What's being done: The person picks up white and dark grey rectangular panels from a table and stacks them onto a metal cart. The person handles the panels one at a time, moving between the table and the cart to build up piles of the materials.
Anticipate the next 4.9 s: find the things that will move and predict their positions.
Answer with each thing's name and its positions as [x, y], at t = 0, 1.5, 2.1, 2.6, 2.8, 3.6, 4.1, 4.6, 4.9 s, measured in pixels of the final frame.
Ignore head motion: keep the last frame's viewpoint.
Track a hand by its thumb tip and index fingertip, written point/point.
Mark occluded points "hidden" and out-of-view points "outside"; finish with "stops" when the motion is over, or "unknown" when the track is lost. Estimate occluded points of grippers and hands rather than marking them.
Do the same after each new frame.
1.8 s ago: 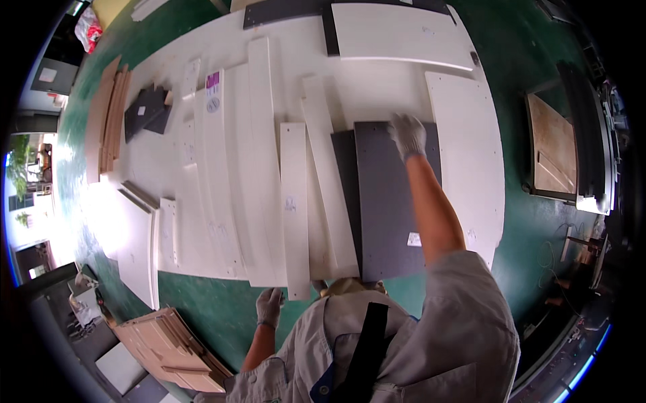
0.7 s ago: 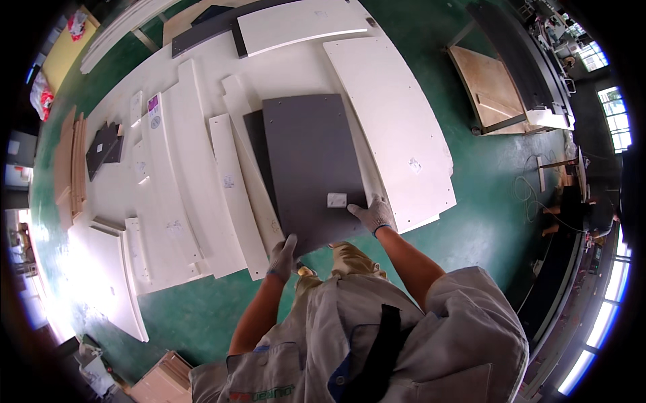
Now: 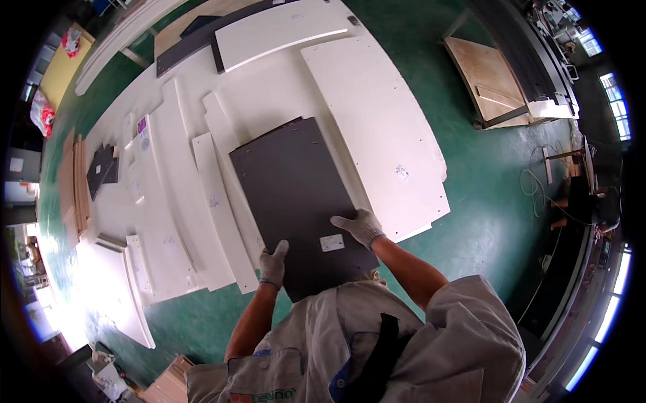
dark grey panel pair: [301, 207] [395, 152] stops
narrow white panel: [220, 212] [226, 211] [224, 204] [195, 231] [189, 250] [160, 201] stops
stack of small dark grey panels: [102, 169] [102, 169] [102, 169] [102, 169] [102, 169] [102, 169] [101, 170] [107, 188] [121, 227]
left hand: [287, 241]/[282, 240] [272, 353]/[275, 355] [210, 341]/[211, 342] [149, 333]/[157, 335] [145, 328]/[153, 325] [152, 325]/[160, 324] [144, 323]/[136, 327] [115, 215]/[123, 211] [122, 233]/[129, 224]
right hand: [337, 220]/[352, 221] [252, 277]/[256, 245] [252, 271]/[256, 239] [213, 290]/[222, 268] [210, 305]/[216, 288] [140, 236]/[137, 208] [120, 181]/[114, 152] [121, 218]/[120, 187] [129, 271]/[141, 252]

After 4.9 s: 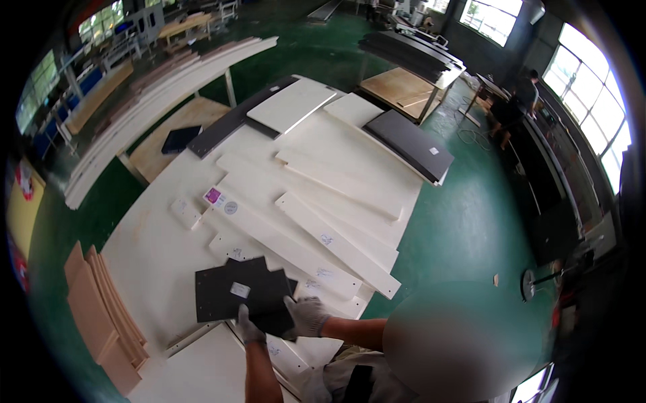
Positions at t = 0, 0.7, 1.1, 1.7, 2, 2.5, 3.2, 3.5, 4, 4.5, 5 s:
stack of small dark grey panels: [245, 293] [368, 351] [413, 309] [355, 222] [389, 206] hidden hidden hidden hidden hidden hidden
left hand: [242, 308]/[243, 299] [349, 366]/[346, 358] [395, 330]/[390, 321] [352, 243]/[341, 242] [403, 192]/[394, 186] [458, 160]/[453, 159] [451, 126]/[449, 128] [452, 106]/[450, 107] [455, 92]/[455, 95] [447, 61]/[444, 62] [445, 60]/[443, 62]
right hand: [287, 335]/[292, 302] [383, 348]/[382, 346] [427, 305]/[421, 306] [476, 234]/[473, 237] [482, 264]/[483, 269] [494, 237]/[494, 239] [489, 160]/[489, 164] [489, 161]/[490, 167] [475, 84]/[473, 87] [453, 58]/[449, 61] [448, 64]/[445, 66]

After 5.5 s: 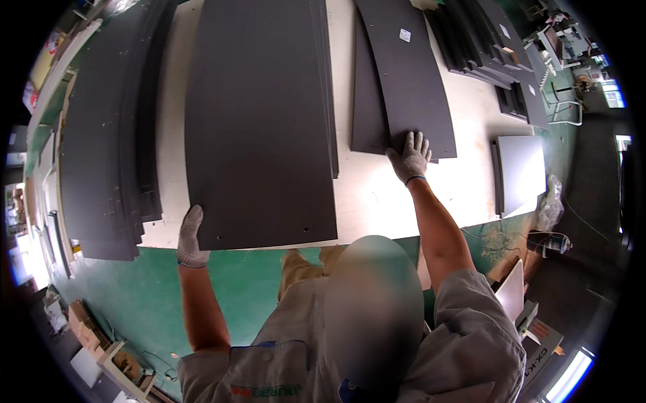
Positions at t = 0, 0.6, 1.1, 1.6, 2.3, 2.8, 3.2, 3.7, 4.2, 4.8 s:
long dark grey panel: [260, 116] [245, 118] [245, 102] [252, 81] [251, 58] stops
medium-length dark grey panels: [406, 76] [410, 111] [450, 157] [453, 135] [438, 111] [445, 173] [451, 178] [453, 179] [477, 180] [477, 180]
stack of wide dark grey panels: [520, 174] [520, 174] [520, 174] [520, 174] [520, 174] [520, 174] [520, 174] [523, 172] [521, 173] [508, 226]
left hand: [193, 208]/[207, 197] [179, 207]/[193, 196] [180, 195]/[189, 186] [204, 224]/[205, 214] [398, 187]/[390, 194] [407, 214]/[396, 226] [410, 185]/[394, 196] [418, 189]/[403, 198] [496, 157]/[490, 142] [496, 206]/[487, 204]
right hand: [387, 150]/[412, 131] [355, 133]/[379, 109] [422, 205]/[435, 182] [438, 209]/[456, 211] [445, 182]/[464, 171] [454, 250]/[457, 254] [456, 250]/[449, 249] [492, 206]/[510, 200] [508, 214]/[499, 211] [499, 258]/[493, 252]

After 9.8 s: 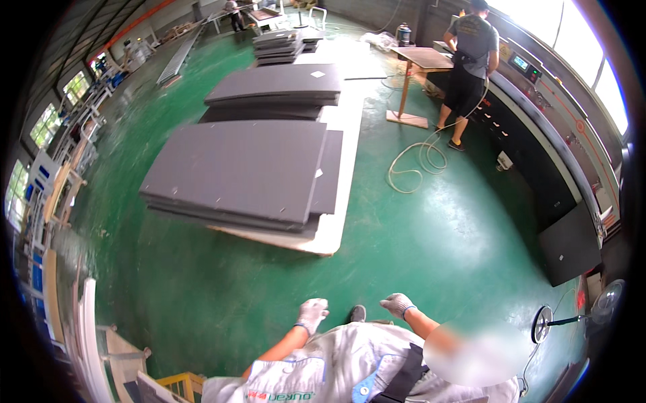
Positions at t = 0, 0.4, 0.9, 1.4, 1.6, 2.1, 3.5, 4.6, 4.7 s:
medium-length dark grey panels: hidden [346, 67] [346, 67] [346, 67] [335, 68] [342, 57] stops
long dark grey panel with end label: [275, 83] [275, 83] [275, 83] [275, 83] [275, 83] [275, 83] [296, 72] [341, 73] [341, 79]
left hand: [325, 302]/[326, 303] [402, 221]/[402, 225] [384, 145]/[384, 150] [363, 123]/[366, 127] [361, 115]/[363, 120] [333, 91]/[339, 92] [325, 98]/[319, 101] [334, 76]/[336, 78] [332, 78]/[331, 84]
right hand: [381, 302]/[384, 301] [426, 213]/[425, 213] [446, 215]/[448, 218] [388, 97]/[390, 100] [379, 86]/[378, 89] [380, 58]/[380, 58] [325, 67]/[323, 72] [351, 61]/[348, 67] [348, 64]/[345, 69]

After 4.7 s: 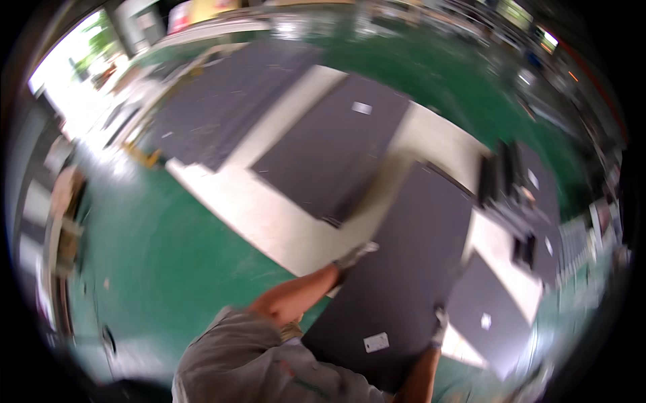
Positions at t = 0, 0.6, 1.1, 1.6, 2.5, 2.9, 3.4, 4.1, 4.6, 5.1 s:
long dark grey panel: [331, 146] [331, 146] [322, 128] [320, 139] [340, 136] [338, 140] [338, 138] [337, 134] [337, 134] hidden
long dark grey panel with end label: [399, 277] [421, 231] [420, 234] [420, 234] [420, 234] [420, 234] [420, 234] [410, 241] [391, 244] [347, 159]
left hand: [378, 243]/[378, 245] [279, 167]/[266, 156] [286, 176]/[278, 161] [263, 199]/[254, 194] [250, 178]/[253, 178] [247, 181]/[251, 182] [295, 182]/[305, 192] [329, 283]/[329, 285] [308, 294]/[303, 293] [271, 188]/[271, 192]
right hand: [441, 309]/[437, 302] [375, 225]/[378, 219] [342, 206]/[349, 207] [331, 234]/[328, 235] [308, 221]/[316, 228] [307, 220]/[313, 226] [321, 250]/[343, 250] [373, 326]/[398, 335] [381, 318]/[384, 321] [350, 218]/[357, 223]

